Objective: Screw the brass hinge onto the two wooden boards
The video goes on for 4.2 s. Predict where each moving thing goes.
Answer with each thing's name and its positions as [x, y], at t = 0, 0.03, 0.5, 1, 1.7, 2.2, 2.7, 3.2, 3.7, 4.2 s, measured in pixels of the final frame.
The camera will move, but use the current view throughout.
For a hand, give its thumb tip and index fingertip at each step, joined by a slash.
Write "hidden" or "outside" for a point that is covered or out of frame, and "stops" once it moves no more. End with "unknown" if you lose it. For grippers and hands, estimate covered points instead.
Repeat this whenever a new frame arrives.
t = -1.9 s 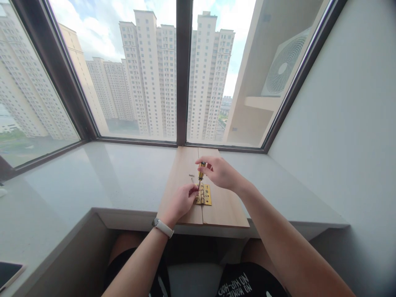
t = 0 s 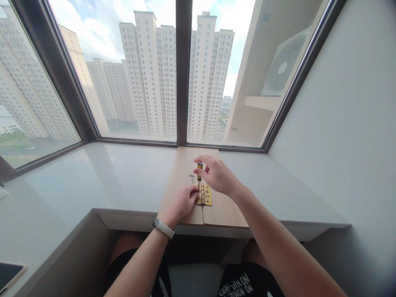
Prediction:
right hand: [196, 169]/[194, 164] [198, 169]/[194, 165] [199, 167]/[195, 161] [196, 169]/[198, 167] [201, 168]/[195, 165] [200, 169]/[197, 167] [199, 170]/[198, 168] [198, 170]/[201, 168] [199, 168]/[200, 169] [196, 171]/[196, 170]

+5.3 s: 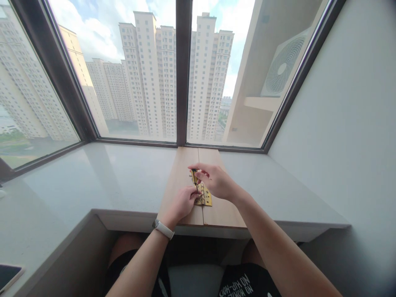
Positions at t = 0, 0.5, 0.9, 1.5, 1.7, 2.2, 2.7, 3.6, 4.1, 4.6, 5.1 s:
left hand: [199, 193]/[202, 196] [198, 193]/[202, 197] [199, 193]/[202, 196] [200, 193]/[202, 197] [200, 194]/[202, 197] [198, 194]/[199, 196] [197, 194]/[198, 197] [198, 194]/[199, 198] [198, 194]/[199, 199] [200, 183]/[195, 159] [202, 175]/[202, 169]
right hand: [196, 174]/[188, 171] [195, 175]/[192, 169] [195, 175]/[193, 171] [197, 175]/[194, 172] [195, 175]/[195, 170] [197, 174]/[196, 172] [199, 176]/[191, 173] [195, 178]/[197, 177] [196, 178]/[186, 175] [199, 175]/[189, 172] [202, 181]/[204, 175]

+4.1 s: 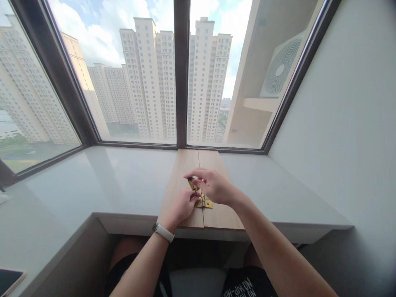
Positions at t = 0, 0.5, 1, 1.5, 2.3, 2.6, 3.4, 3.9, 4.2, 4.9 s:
yellow and black screwdriver: [192, 186] [197, 183] [196, 181] [196, 182] [197, 183] stops
left hand: [198, 196]/[199, 201] [199, 185]/[194, 161] [201, 177]/[201, 171] [199, 175]/[199, 170] [201, 174]/[198, 174] [201, 175]/[202, 169] [203, 176]/[205, 171] stops
right hand: [195, 180]/[185, 177] [198, 177]/[188, 174] [202, 183]/[203, 176] [196, 211]/[199, 188] stops

